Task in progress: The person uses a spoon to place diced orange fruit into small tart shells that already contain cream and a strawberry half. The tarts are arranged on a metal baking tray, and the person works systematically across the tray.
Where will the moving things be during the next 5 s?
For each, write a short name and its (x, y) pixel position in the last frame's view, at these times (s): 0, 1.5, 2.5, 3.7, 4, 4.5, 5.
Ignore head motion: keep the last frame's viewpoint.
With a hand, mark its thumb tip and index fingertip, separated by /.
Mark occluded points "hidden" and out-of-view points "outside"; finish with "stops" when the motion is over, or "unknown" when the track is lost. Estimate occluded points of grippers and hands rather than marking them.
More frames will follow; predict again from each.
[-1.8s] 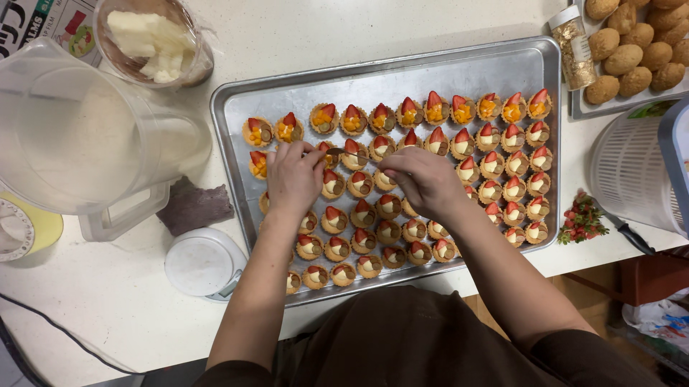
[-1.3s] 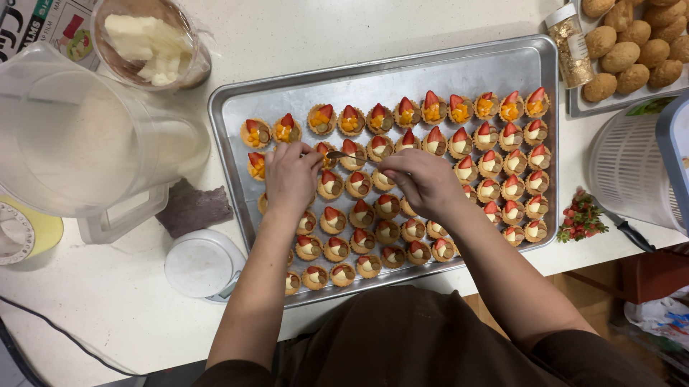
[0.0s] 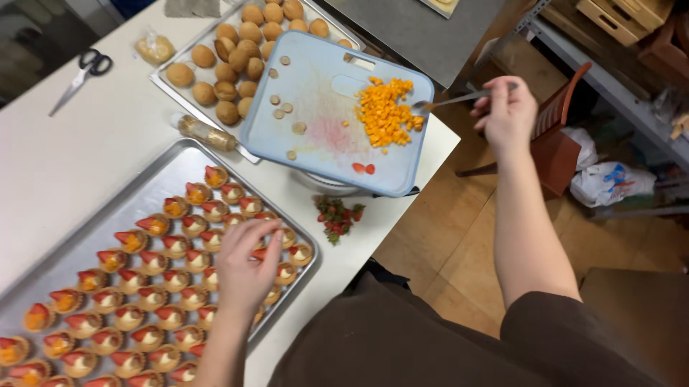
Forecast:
long metal spoon: (461, 99) (135, 261) (83, 285) (95, 280) (107, 277) (118, 274) (318, 172)
left hand: (278, 234)/(275, 225) (69, 344)/(61, 342) (93, 314)/(90, 308) (91, 320)/(85, 303) (85, 322)/(82, 306) (79, 327)/(80, 312) (139, 276)/(136, 263)
right hand: (499, 80)/(490, 87) (148, 235)/(149, 240) (91, 268)/(96, 267) (110, 264)/(111, 267) (124, 263)/(123, 265) (138, 260)/(137, 261) (374, 162)/(364, 163)

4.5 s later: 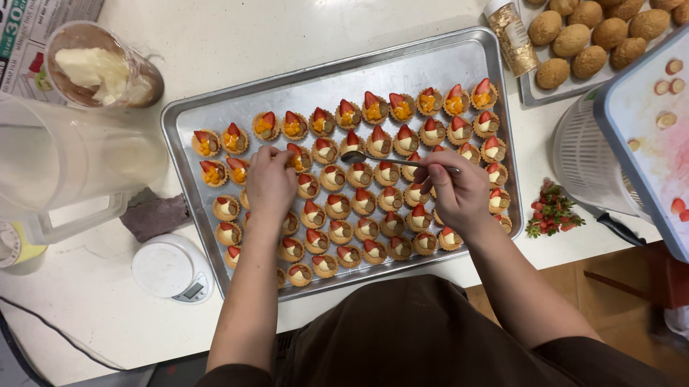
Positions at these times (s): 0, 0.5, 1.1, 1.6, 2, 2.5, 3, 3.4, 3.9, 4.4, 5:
long metal spoon: (398, 162) outside outside outside (542, 165) (380, 144) (367, 145) (376, 145) (372, 143) (368, 147) (517, 173)
spoonful of diced orange fruit: hidden hidden hidden outside (456, 173) (327, 152) (325, 155) (323, 157) (323, 158) (324, 159) hidden
left hand: (287, 168)/(291, 155) (428, 182)/(436, 170) (592, 201)/(603, 189) (566, 198)/(575, 183) (442, 181)/(463, 173) (305, 165)/(299, 154) (324, 160)/(325, 153) (312, 160)/(315, 150) (316, 161)/(320, 151) (317, 159)/(320, 149) (325, 153)/(321, 139)
right hand: (432, 165)/(423, 163) outside outside outside (624, 153)/(600, 157) (420, 133)/(408, 136) (396, 139)/(390, 138) (408, 138)/(402, 138) (402, 139)/(396, 138) (397, 142)/(390, 142) (592, 185)/(570, 180)

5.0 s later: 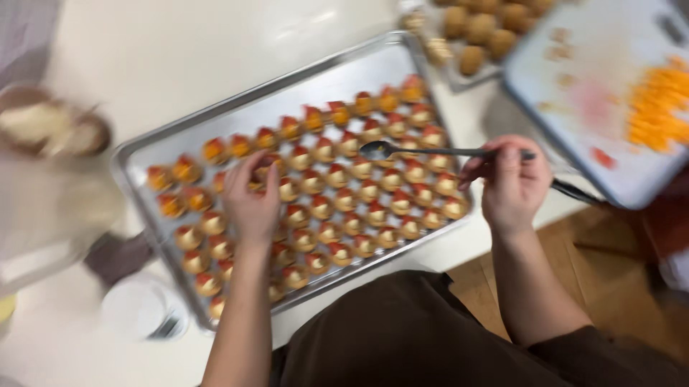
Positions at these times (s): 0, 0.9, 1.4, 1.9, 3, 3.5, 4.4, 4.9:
long metal spoon: (447, 152) (674, 155) outside outside (352, 148) (337, 150) stops
spoonful of diced orange fruit: hidden hidden (629, 128) (620, 132) (306, 171) hidden hidden hidden
left hand: (272, 167)/(265, 154) (510, 173)/(511, 162) (502, 176)/(501, 166) (494, 179)/(493, 168) (293, 188)/(285, 175) (304, 177)/(304, 170) (300, 176)/(300, 171) (306, 175)/(305, 170)
right hand: (510, 149)/(493, 149) outside outside outside (382, 124)/(374, 133) (358, 127)/(354, 135) (353, 130)/(351, 136) (354, 131)/(351, 136)

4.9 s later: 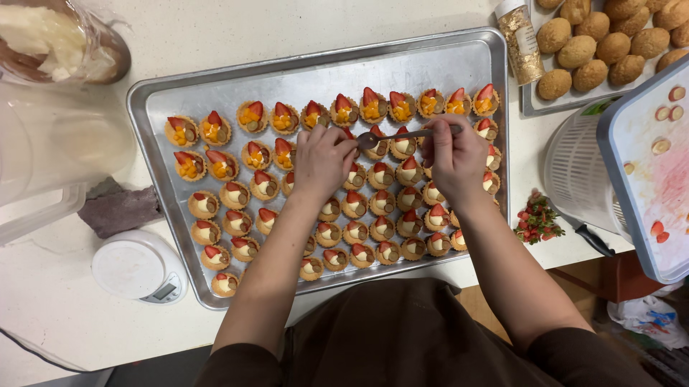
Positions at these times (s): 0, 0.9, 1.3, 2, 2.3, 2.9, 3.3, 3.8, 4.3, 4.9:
long metal spoon: (407, 134) (397, 138) (445, 145) outside outside outside outside outside (471, 159) (429, 144)
spoonful of diced orange fruit: hidden hidden hidden hidden hidden hidden (664, 194) (665, 188) (406, 162) (379, 150)
left hand: (353, 151)/(354, 145) (335, 153)/(342, 143) (333, 149)/(339, 138) (608, 241)/(628, 235) (648, 239)/(668, 233) (627, 227)/(645, 219) (612, 228)/(625, 221) (583, 228)/(593, 220) (389, 180)/(385, 169) (360, 153)/(370, 145)
right hand: (439, 121)/(430, 126) (424, 127)/(418, 131) (482, 140)/(471, 140) outside outside outside outside outside (523, 152)/(505, 152) (459, 137)/(450, 139)

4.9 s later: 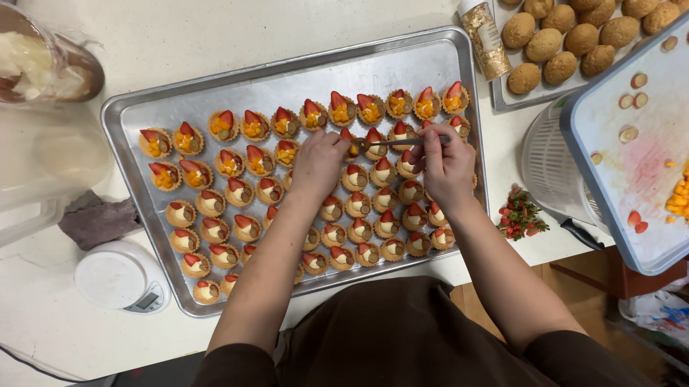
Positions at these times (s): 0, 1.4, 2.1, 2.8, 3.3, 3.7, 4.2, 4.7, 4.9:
long metal spoon: (399, 142) (402, 142) (404, 142) (401, 143) (440, 140) (444, 141) (454, 140) stops
left hand: (337, 153)/(346, 144) (349, 149)/(350, 136) (337, 148)/(350, 139) (346, 148)/(352, 139) (357, 147)/(363, 138) (371, 153)/(376, 146) (366, 148)/(372, 136) stops
right hand: (428, 133)/(420, 135) (429, 135)/(424, 136) (430, 135)/(424, 135) (432, 135)/(424, 137) (482, 135)/(469, 136) (482, 135)/(471, 135) (492, 136)/(480, 136) stops

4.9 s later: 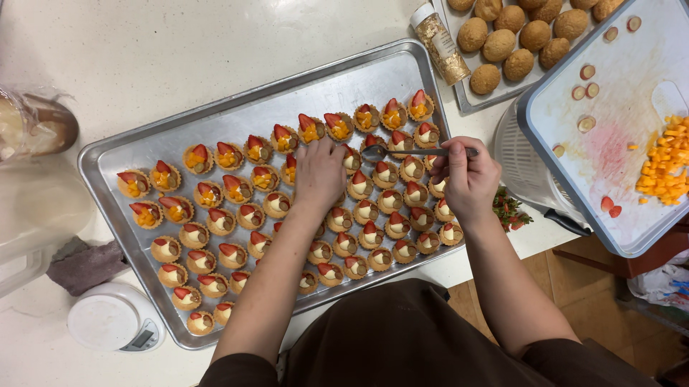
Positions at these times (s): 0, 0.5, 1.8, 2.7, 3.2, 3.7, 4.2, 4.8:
long metal spoon: (418, 152) (420, 151) outside outside outside outside (608, 201) (404, 171)
spoonful of diced orange fruit: hidden hidden hidden hidden (632, 181) (619, 176) (514, 191) (350, 171)
left hand: (339, 164)/(341, 155) (340, 165)/(344, 156) (477, 216)/(497, 199) (574, 232)/(591, 222) (571, 233)/(589, 225) (555, 237)/(568, 228) (505, 238)/(500, 220) (345, 180)/(345, 168)
right hand: (454, 145)/(445, 146) (457, 143)/(449, 145) outside outside outside outside outside/(669, 205) (439, 166)/(426, 164)

